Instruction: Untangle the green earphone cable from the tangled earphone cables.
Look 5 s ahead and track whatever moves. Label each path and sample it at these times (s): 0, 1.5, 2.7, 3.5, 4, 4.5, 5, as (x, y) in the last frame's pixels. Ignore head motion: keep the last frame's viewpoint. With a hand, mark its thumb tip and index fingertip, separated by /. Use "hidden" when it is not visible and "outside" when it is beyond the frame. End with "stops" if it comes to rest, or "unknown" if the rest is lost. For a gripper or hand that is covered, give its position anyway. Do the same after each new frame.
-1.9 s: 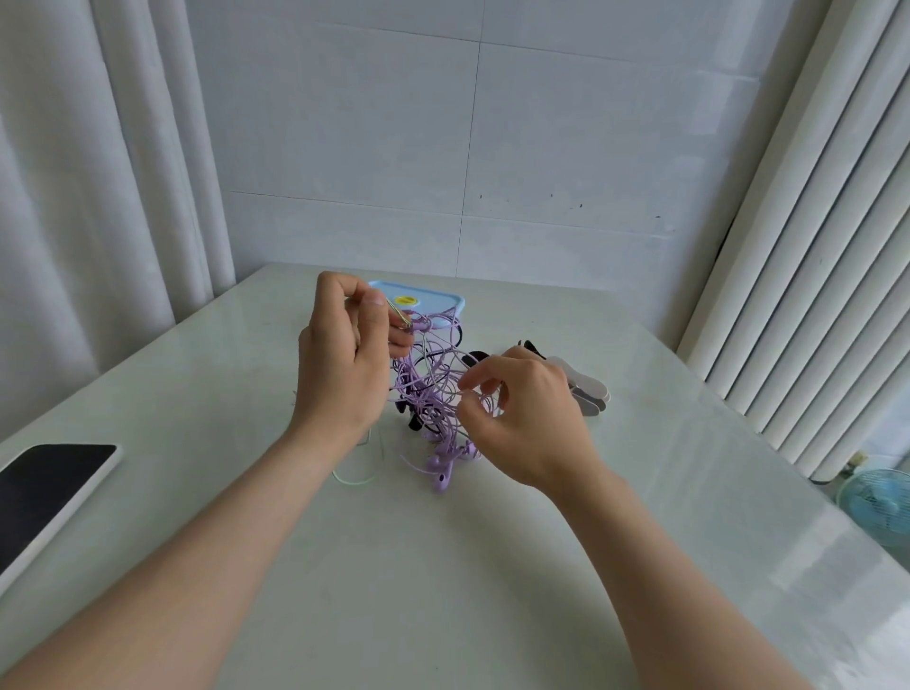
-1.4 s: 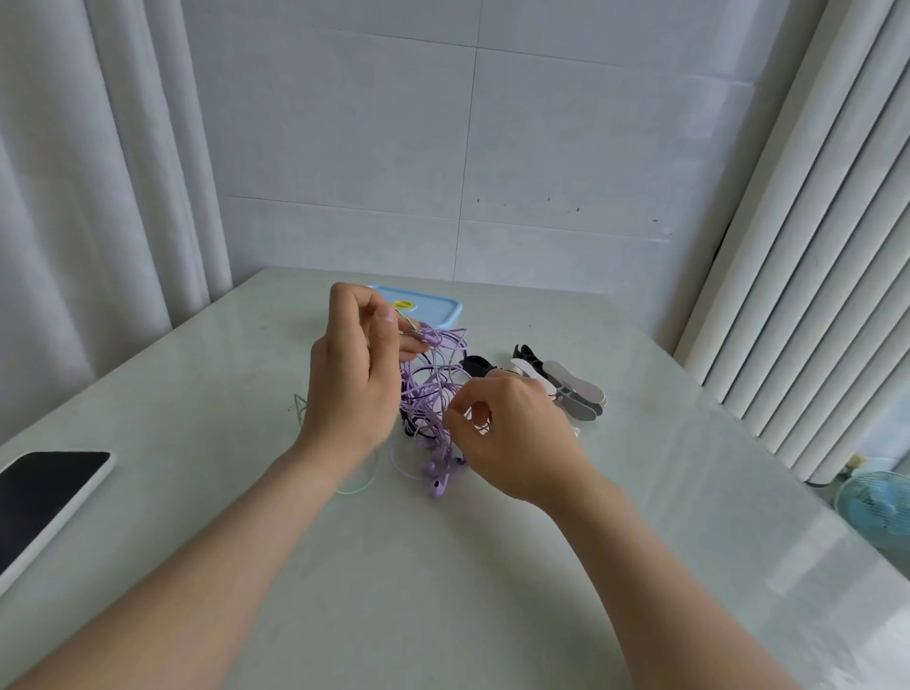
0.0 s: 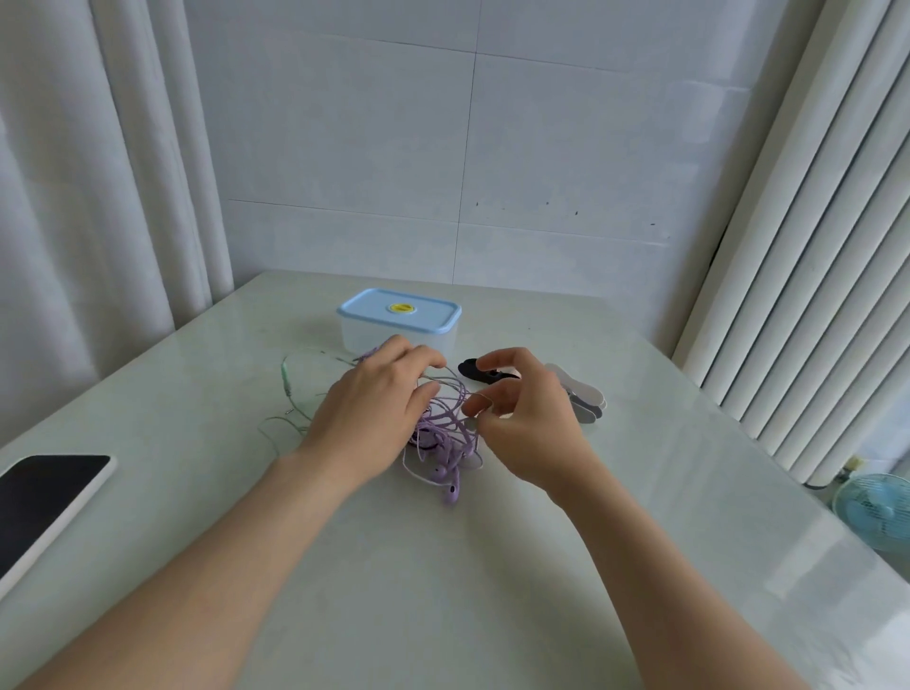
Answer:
green earphone cable: (294, 405) (436, 358) (460, 346) (430, 397) (448, 357) (523, 362) (509, 337)
tangled purple and black earphones: (441, 427) (444, 415) (440, 427) (445, 429) (433, 421) (461, 419) (452, 409)
left hand: (435, 380)/(442, 363) (389, 312)/(388, 319) (413, 319)/(414, 329) (437, 334)/(432, 343) (395, 317)/(410, 329) (433, 388)/(409, 377) (420, 354)/(419, 364)
right hand: (493, 421)/(480, 372) (494, 391)/(490, 380) (467, 370)/(474, 408) (462, 362)/(460, 394) (491, 363)/(491, 390) (561, 336)/(544, 331) (529, 347)/(531, 361)

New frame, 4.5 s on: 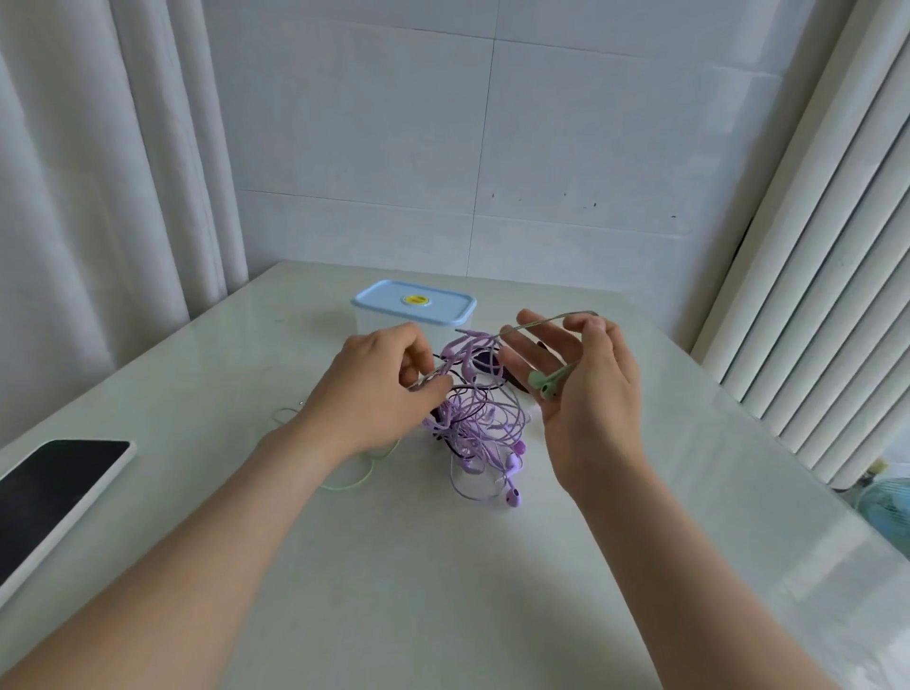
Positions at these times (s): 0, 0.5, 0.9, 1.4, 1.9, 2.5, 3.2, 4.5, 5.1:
green earphone cable: (540, 356) (527, 329) (510, 413) (522, 484) (529, 485) (529, 491) (530, 490) (562, 345) (543, 467)
tangled purple and black earphones: (476, 413) (467, 402) (450, 407) (462, 411) (469, 409) (464, 408) (468, 412) (455, 412) (460, 413)
left hand: (448, 381)/(424, 368) (435, 345)/(434, 355) (424, 343)/(423, 347) (444, 340)/(448, 344) (428, 335)/(427, 341) (424, 341)/(438, 337) (452, 351)/(453, 354) (438, 355)/(431, 358) (426, 348)/(453, 356)
right hand: (580, 329)/(563, 323) (548, 340)/(549, 354) (509, 370)/(489, 393) (472, 357)/(491, 348) (497, 359)/(491, 375) (465, 378)/(469, 370) (518, 354)/(506, 362) (625, 344)/(580, 335) (505, 368)/(493, 365)

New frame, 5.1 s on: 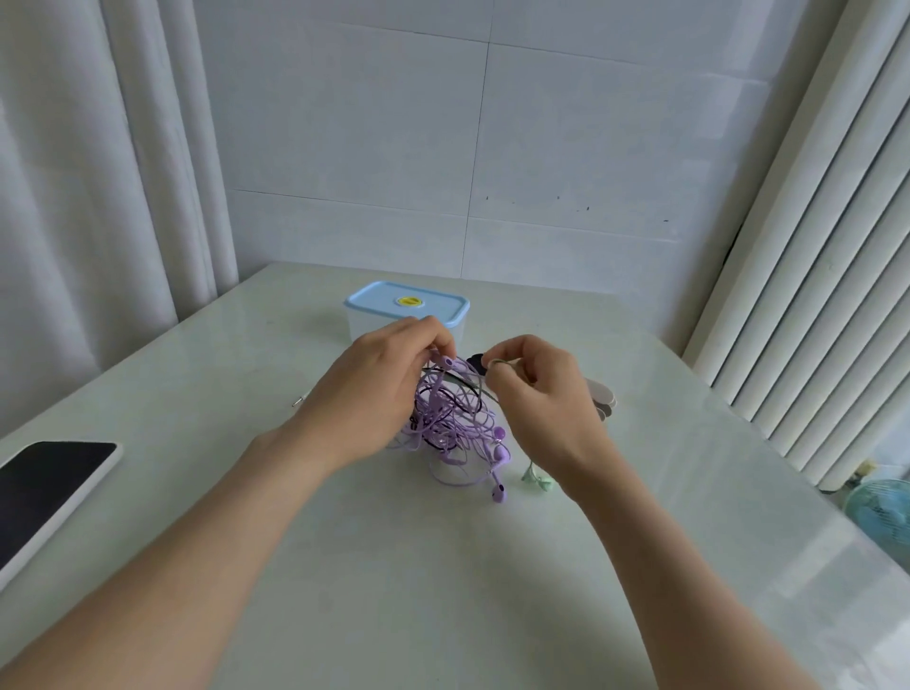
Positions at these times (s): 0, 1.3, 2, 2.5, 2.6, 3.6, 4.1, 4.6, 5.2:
green earphone cable: (535, 469) (536, 321) (466, 466) (491, 409) (498, 411) (523, 471) (550, 452) (514, 495) (530, 461)
tangled purple and black earphones: (452, 415) (427, 413) (431, 417) (435, 414) (429, 409) (422, 406) (393, 399) (408, 399) (383, 399)
left hand: (419, 350)/(446, 357) (381, 354)/(391, 340) (422, 346)/(417, 359) (406, 372)/(407, 348) (390, 384)/(387, 353) (395, 373)/(392, 351) (339, 370)/(344, 344) (363, 386)/(405, 348) (332, 379)/(347, 334)
right hand: (497, 370)/(486, 367) (609, 334)/(572, 330) (470, 358)/(476, 403) (525, 325)/(498, 350) (551, 324)/(526, 338) (533, 339)/(520, 353) (604, 345)/(603, 340) (424, 415)/(410, 438) (523, 365)/(509, 391)

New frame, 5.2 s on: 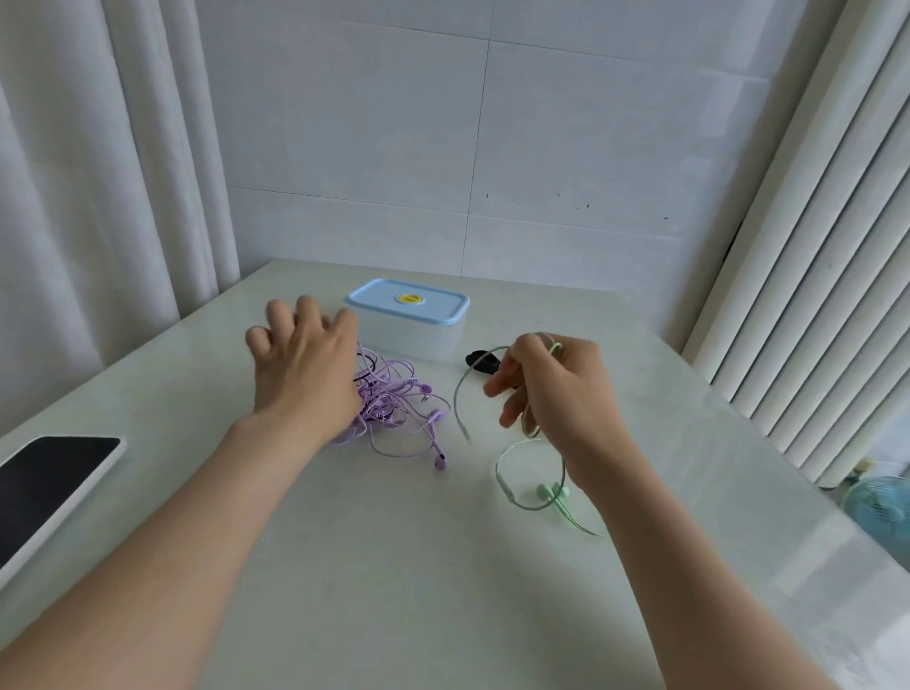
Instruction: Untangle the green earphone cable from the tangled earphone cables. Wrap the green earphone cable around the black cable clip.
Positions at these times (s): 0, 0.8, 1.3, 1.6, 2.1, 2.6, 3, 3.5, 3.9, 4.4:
green earphone cable: (529, 455) (533, 479) (551, 485) (543, 487) (563, 474) (556, 480) (545, 481) (542, 481) (535, 474) (536, 473)
tangled purple and black earphones: (384, 396) (321, 387) stops
black cable clip: (483, 361) (483, 361) (483, 361) (483, 361) (483, 361) (516, 379) (484, 357) (474, 349) (471, 345) (475, 353)
left hand: (333, 375)/(348, 330) (462, 430)/(450, 422) (502, 469)/(498, 467) (499, 431)/(492, 433) (459, 383)/(488, 356) (497, 372)/(493, 367) (493, 363)/(470, 354) (477, 373)/(503, 370) (499, 375)/(490, 354) (464, 344)/(490, 370)
right hand: (523, 361)/(508, 387) (566, 389)/(568, 403) (586, 397)/(564, 379) (531, 388)/(516, 401) (587, 312)/(563, 321) (572, 367)/(544, 355) (529, 347)/(500, 346) (486, 365)/(480, 358) (501, 363)/(495, 358) (495, 363)/(505, 345)

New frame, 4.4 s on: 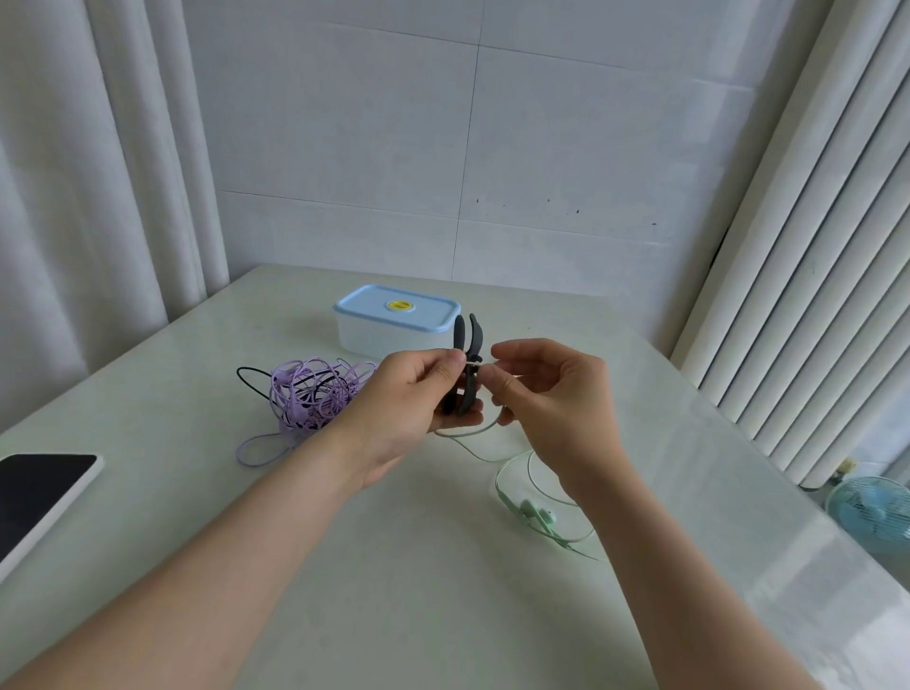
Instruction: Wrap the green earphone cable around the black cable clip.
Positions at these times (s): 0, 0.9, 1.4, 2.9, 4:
green earphone cable: (529, 487) (534, 501) stops
black cable clip: (466, 364) (451, 349) (476, 388) (485, 373) (497, 405)
left hand: (455, 355)/(482, 381) (439, 339)/(448, 353) (478, 374)/(466, 395) (466, 363)/(481, 369) (480, 402)/(489, 395)
right hand: (487, 374)/(497, 356) (464, 410)/(462, 426) (498, 355)/(489, 389) (504, 391)/(510, 409) (524, 354)/(521, 363)

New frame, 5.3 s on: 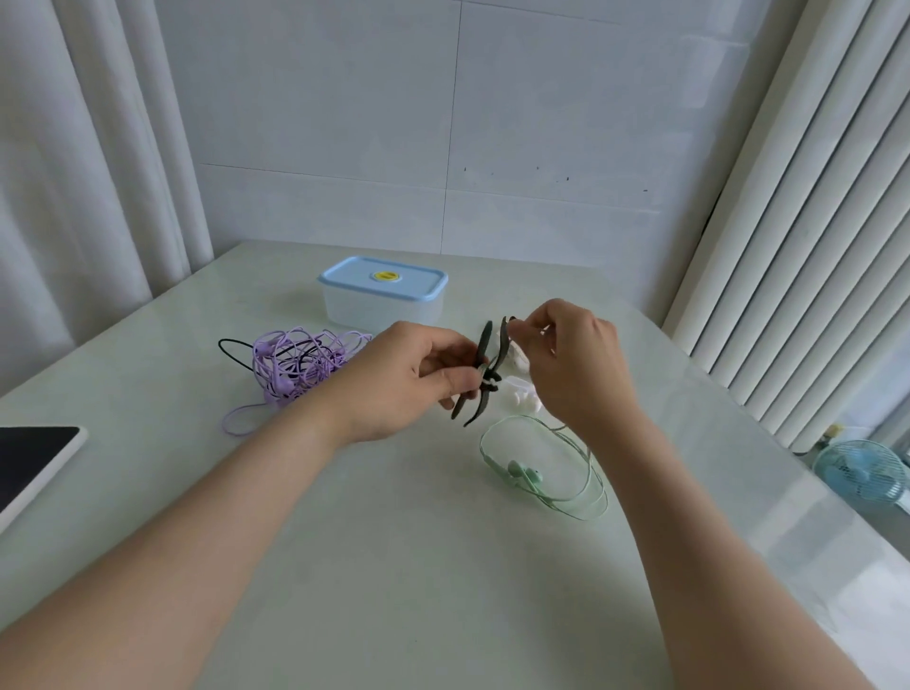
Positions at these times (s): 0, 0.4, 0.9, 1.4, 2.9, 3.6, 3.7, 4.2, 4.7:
green earphone cable: (540, 465) (529, 470) (535, 463) (529, 468) (530, 458) (535, 454) (535, 453) (508, 446) (524, 443)
black cable clip: (486, 373) (436, 303) (467, 366) (439, 309) (461, 352) (498, 354) (488, 345) (434, 314) (467, 358)
left hand: (471, 375)/(484, 367) (420, 302)/(435, 308) (452, 368)/(467, 364) (428, 305)/(439, 312) (464, 345)/(454, 352) (480, 369)/(495, 350) (474, 360)/(484, 342) (432, 322)/(425, 319) (464, 364)/(467, 353)
right hand: (514, 318)/(527, 338) (468, 357)/(462, 394) (520, 302)/(514, 330) (468, 355)/(457, 391) (485, 330)/(482, 363) (519, 310)/(515, 338) (513, 321)/(506, 346) (455, 371)/(439, 392) (506, 325)/(503, 354)

